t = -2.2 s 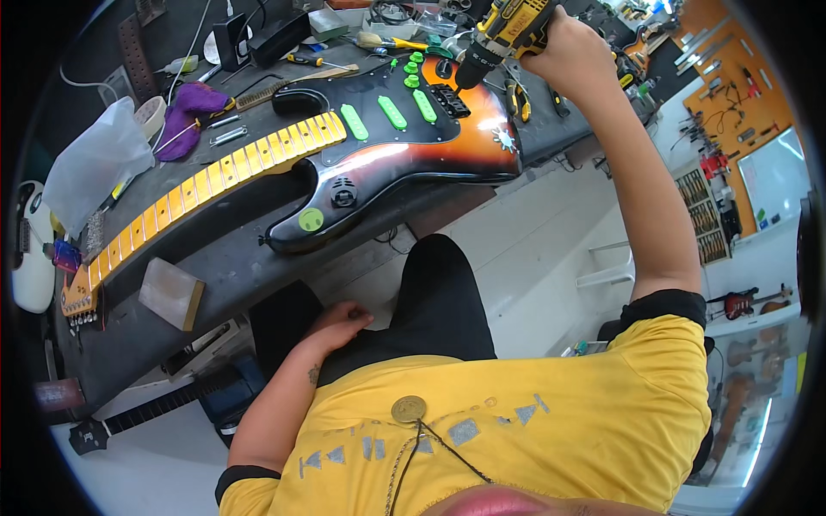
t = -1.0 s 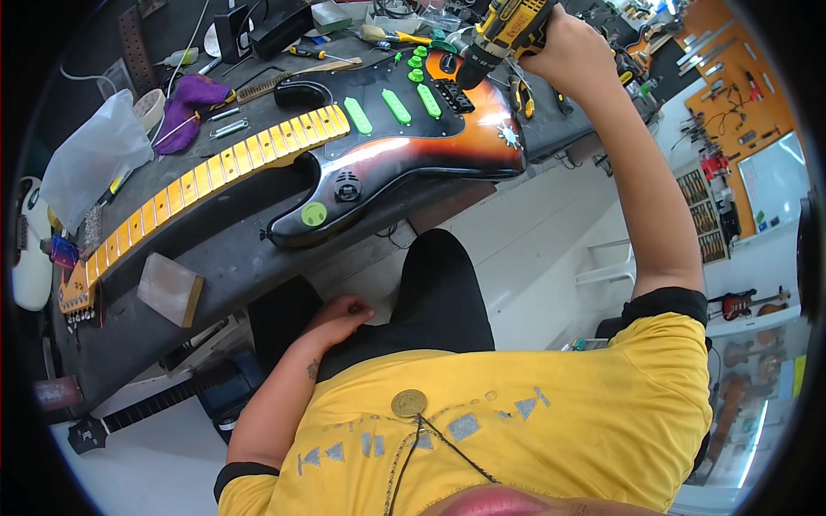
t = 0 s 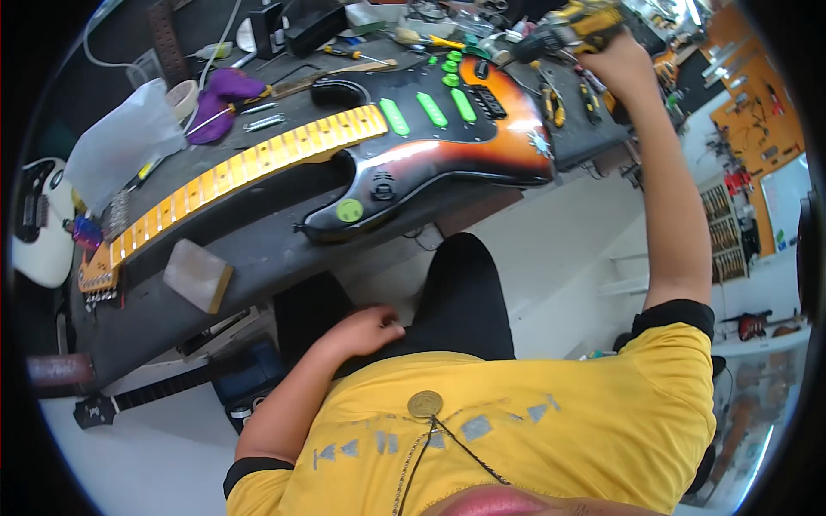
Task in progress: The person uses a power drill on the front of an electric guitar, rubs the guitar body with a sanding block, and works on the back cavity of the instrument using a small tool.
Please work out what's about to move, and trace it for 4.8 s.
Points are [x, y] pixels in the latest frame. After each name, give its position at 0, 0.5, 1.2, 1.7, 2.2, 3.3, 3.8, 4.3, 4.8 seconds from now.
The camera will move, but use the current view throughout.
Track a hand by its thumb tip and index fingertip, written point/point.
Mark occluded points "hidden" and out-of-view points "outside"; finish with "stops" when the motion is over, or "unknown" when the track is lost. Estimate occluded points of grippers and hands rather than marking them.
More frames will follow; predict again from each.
yellow and black cordless drill: [578, 28] [607, 109] [604, 121] stops
small dark screw: hidden hidden hidden hidden hidden [156, 254] [172, 267] [187, 279] [201, 290]
left hand: [401, 333]/[394, 320] [223, 137]/[225, 128] [208, 122]/[211, 113] [187, 257]/[186, 251] [192, 281]/[190, 278] [144, 250]/[159, 261] [180, 284]/[174, 278] [192, 290]/[186, 294] [191, 291]/[187, 291]
right hand: [580, 56]/[601, 37] [601, 96]/[600, 101] [620, 103]/[625, 119] [285, 314]/[274, 277] [221, 310]/[225, 265] [221, 312]/[217, 254] stops

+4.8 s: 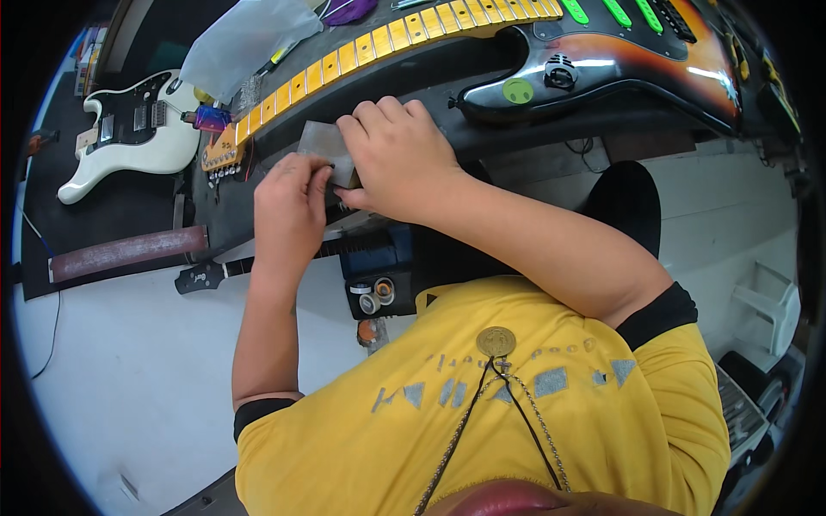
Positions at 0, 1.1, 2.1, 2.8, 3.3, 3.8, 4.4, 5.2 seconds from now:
small dark screw: [330, 165] hidden [324, 169] [305, 166] [308, 173] [316, 174] [336, 178] [331, 187]
left hand: [318, 166]/[313, 166] [326, 166]/[317, 179] [317, 170]/[311, 172] [299, 167]/[301, 177] [301, 185]/[299, 175] [316, 182]/[313, 181] [325, 183]/[322, 184] [324, 183]/[333, 200]

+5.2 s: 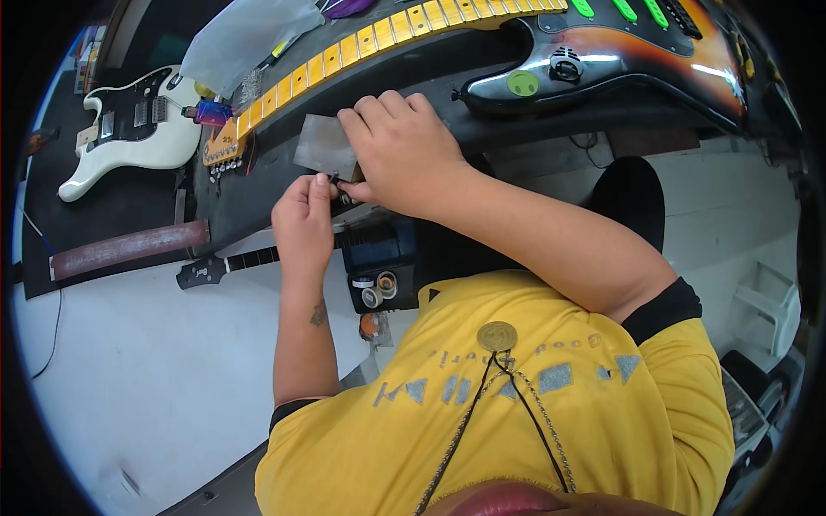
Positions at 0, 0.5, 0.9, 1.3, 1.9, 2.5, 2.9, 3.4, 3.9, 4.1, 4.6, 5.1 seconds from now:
small dark screw: [334, 178] [309, 161] [303, 162] [297, 164] [285, 167] [349, 203] [424, 247] hidden hidden hidden hidden hidden
left hand: [327, 175]/[336, 191] [305, 165]/[299, 161] [333, 159]/[330, 157] [328, 152]/[322, 152] [276, 154]/[285, 184] [230, 288]/[299, 328] [386, 226]/[418, 244] [471, 150]/[470, 138] [428, 109]/[423, 114] [432, 112]/[428, 114] stops
right hand: [358, 183]/[358, 120] [356, 182]/[357, 118] [359, 181]/[359, 119] [360, 182]/[358, 121] [354, 179]/[349, 104] [366, 166]/[356, 117] [463, 271]/[456, 234] [697, 19]/[691, 2] outside outside outside/[679, 7] outside/[675, 1]

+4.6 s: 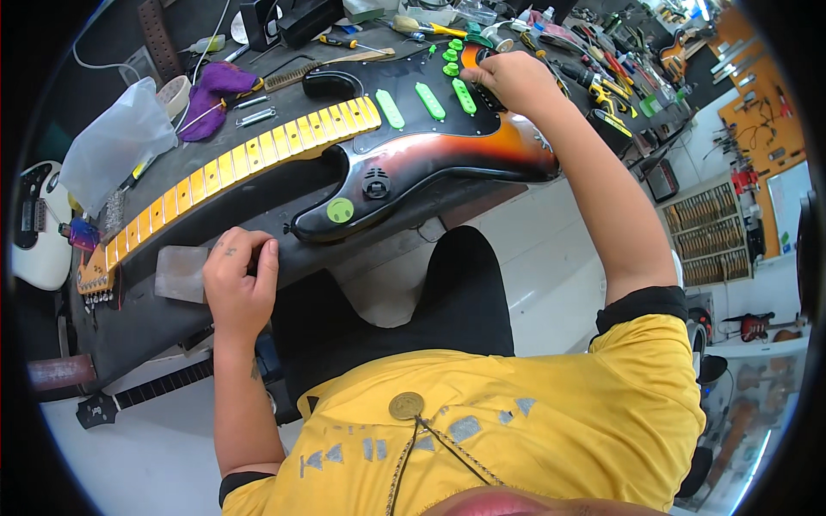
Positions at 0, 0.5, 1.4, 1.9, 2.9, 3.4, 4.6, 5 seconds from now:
yellow and black cordless drill: [603, 101] [603, 101] [664, 88] [596, 8] [546, 7] [538, 9] [539, 19] [541, 21]
right hand: [469, 76]/[494, 80] [473, 75]/[490, 75] [646, 88]/[645, 97] [597, 45]/[617, 29] [556, 31]/[580, 13] [554, 33]/[576, 13] [552, 36]/[571, 20] [555, 48]/[576, 19]

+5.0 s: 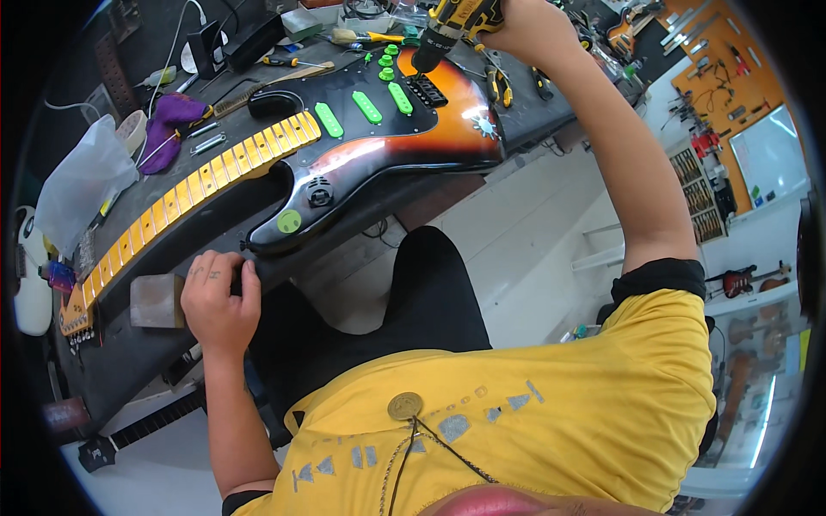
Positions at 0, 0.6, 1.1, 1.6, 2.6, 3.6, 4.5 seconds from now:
yellow and black cordless drill: [462, 13] [462, 15] [465, 15] [474, 27] [577, 42] [534, 83] [534, 83]
right hand: [483, 37]/[502, 6] [483, 36]/[505, 8] [477, 40]/[493, 7] [494, 51]/[482, 23] [560, 48]/[568, 44] [444, 86]/[446, 86] [447, 85]/[447, 82]

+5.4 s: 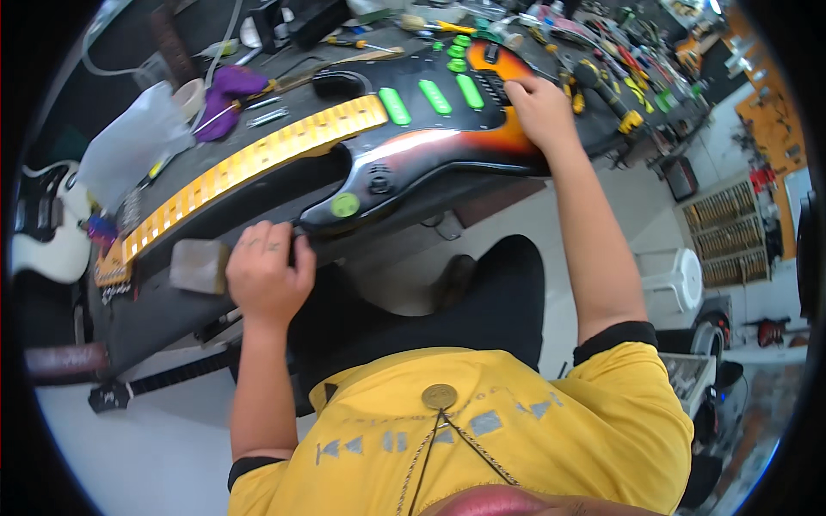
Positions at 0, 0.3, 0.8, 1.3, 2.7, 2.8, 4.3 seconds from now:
thin screwdriver with yellow and black handle: [236, 103] [236, 103] [236, 103] [236, 103] [195, 119] [194, 107] hidden
left hand: [296, 238]/[289, 235] [299, 237]/[291, 237] [276, 269]/[274, 255] [276, 242]/[273, 236] [177, 132]/[177, 133] [167, 133]/[167, 132] [477, 61]/outside
right hand: [507, 85]/[513, 86] [490, 225]/[491, 222] [417, 330]/[421, 331] [422, 269]/[423, 268] [505, 104]/[510, 84] [505, 103]/[509, 85] [519, 76]/[512, 72]

